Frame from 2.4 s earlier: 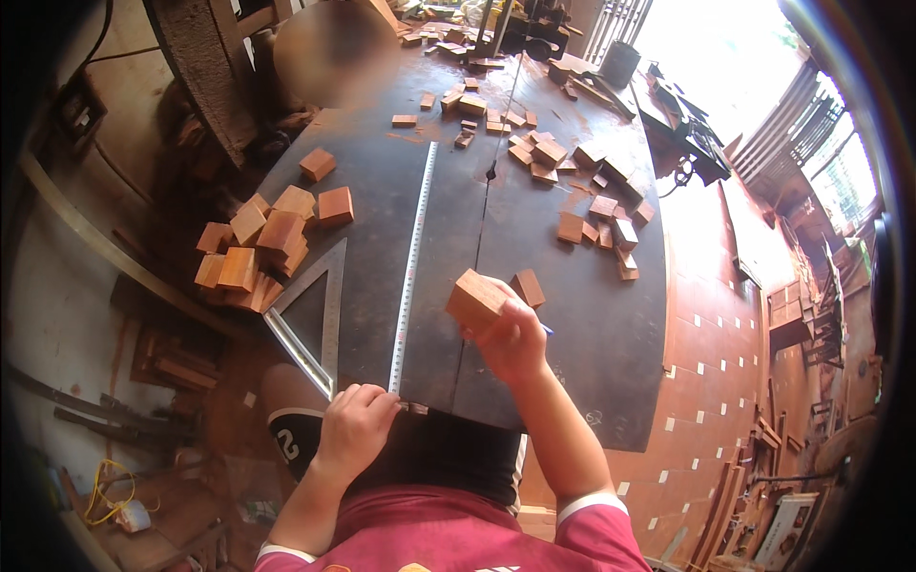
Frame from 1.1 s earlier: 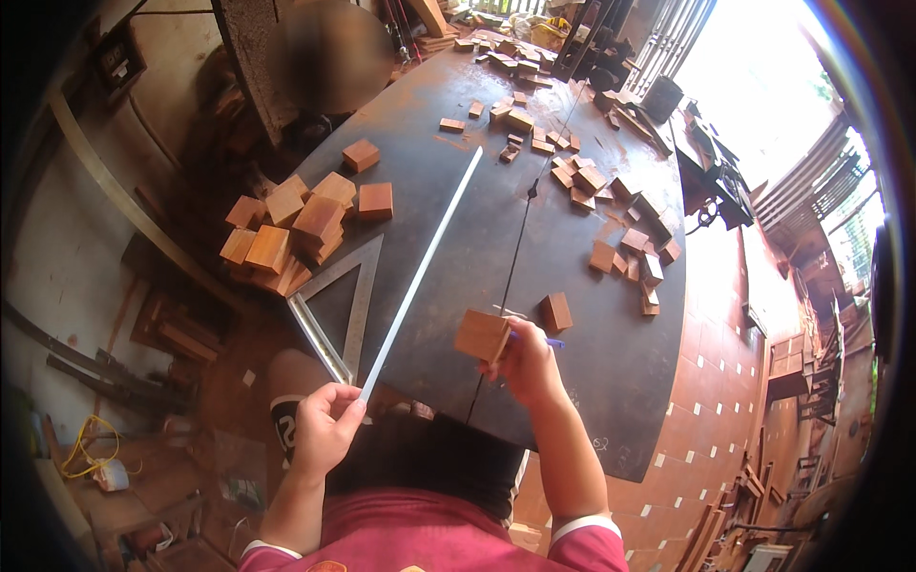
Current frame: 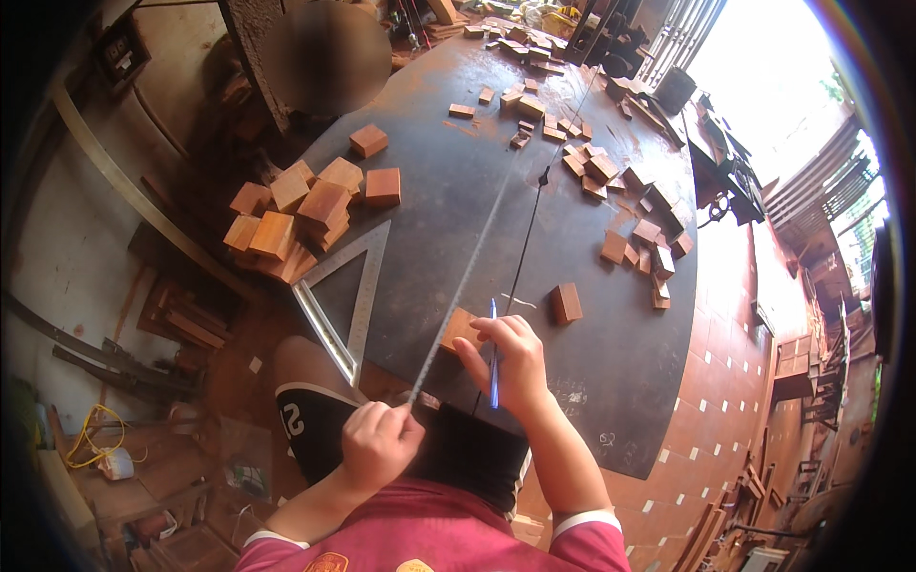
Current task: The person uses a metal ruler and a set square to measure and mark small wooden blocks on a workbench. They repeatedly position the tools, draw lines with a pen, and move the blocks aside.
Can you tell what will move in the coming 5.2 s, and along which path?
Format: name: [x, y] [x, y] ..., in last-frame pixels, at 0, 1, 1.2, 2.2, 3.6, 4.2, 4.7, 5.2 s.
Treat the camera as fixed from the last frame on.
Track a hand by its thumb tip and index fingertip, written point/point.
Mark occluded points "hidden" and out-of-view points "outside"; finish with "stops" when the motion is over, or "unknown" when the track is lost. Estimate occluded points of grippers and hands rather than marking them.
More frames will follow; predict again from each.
long metal ruler: [461, 289] [405, 259] [406, 257] [424, 252] [419, 250] [417, 254] [422, 255] [422, 247]
small wooden block: [462, 332] [444, 363] stops
blue pen: [494, 355] [475, 364] [473, 365] [498, 376] [476, 394] stops
left hand: [403, 414]/[406, 410] [415, 399]/[413, 399] [416, 396]/[413, 398] [421, 393]/[418, 394] stops
right hand: [459, 343]/[478, 323] [453, 385]/[450, 334] [451, 388]/[448, 334] [464, 360]/[455, 339] [438, 382]/[456, 379] stops

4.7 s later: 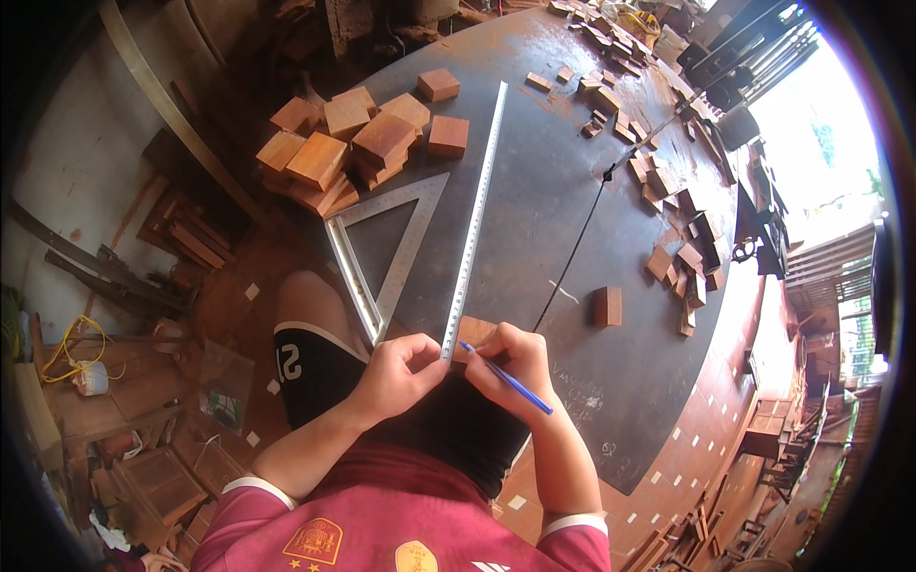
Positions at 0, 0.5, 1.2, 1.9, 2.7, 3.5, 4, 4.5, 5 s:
metal triangular set square: [384, 246] [384, 246] [384, 246] [384, 246] [384, 246] [383, 276] [425, 321] [434, 332] [438, 332]
small wooden block: [474, 336] [473, 337] [473, 337] [473, 340] [474, 342] [489, 338] [496, 326] stops
blue pen: [507, 378] [506, 377] [506, 380] [506, 387] [534, 368] [512, 341] [534, 345] stops
left hand: [446, 360]/[443, 361] [446, 361]/[443, 361] [446, 360]/[444, 359] [447, 364]/[444, 365] [424, 357]/[415, 347] [365, 342]/[365, 330] [409, 389]/[413, 388] [427, 396]/[428, 395] [433, 397]/[429, 403]
right hand: [469, 353]/[490, 357] [470, 353]/[488, 356] [467, 358]/[485, 359] [467, 366]/[485, 367] [487, 340]/[501, 343] [478, 362]/[505, 304] [504, 323]/[525, 299] [502, 318]/[510, 322] [498, 313]/[512, 326]

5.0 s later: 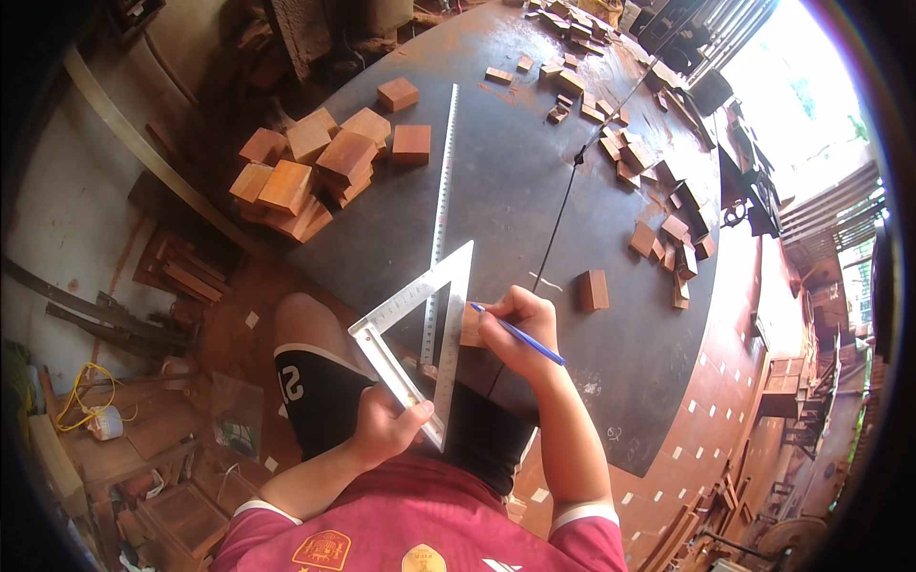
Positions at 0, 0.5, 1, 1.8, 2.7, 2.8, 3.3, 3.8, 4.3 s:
metal triangular set square: [421, 337] [422, 338] [421, 337] [422, 336] [423, 340] [423, 341] [423, 340] [400, 328] [385, 277]
blue pen: [518, 335] [517, 335] [516, 334] [514, 334] [514, 335] [514, 339] [519, 362] [535, 334] [568, 321]
left hand: [427, 401]/[425, 408] [428, 401]/[430, 386] [427, 398]/[429, 394] [428, 396]/[430, 389] [430, 399]/[428, 390] [431, 399]/[428, 389] [432, 399]/[430, 388] [402, 379]/[402, 389] [357, 322]/[337, 299]
right hand: [482, 311]/[497, 322] [481, 312]/[497, 323] [480, 312]/[495, 322] [479, 312]/[497, 322] [478, 313]/[497, 324] [477, 316]/[495, 327] [480, 358]/[494, 362] [499, 306]/[507, 313] [549, 280]/[554, 280]

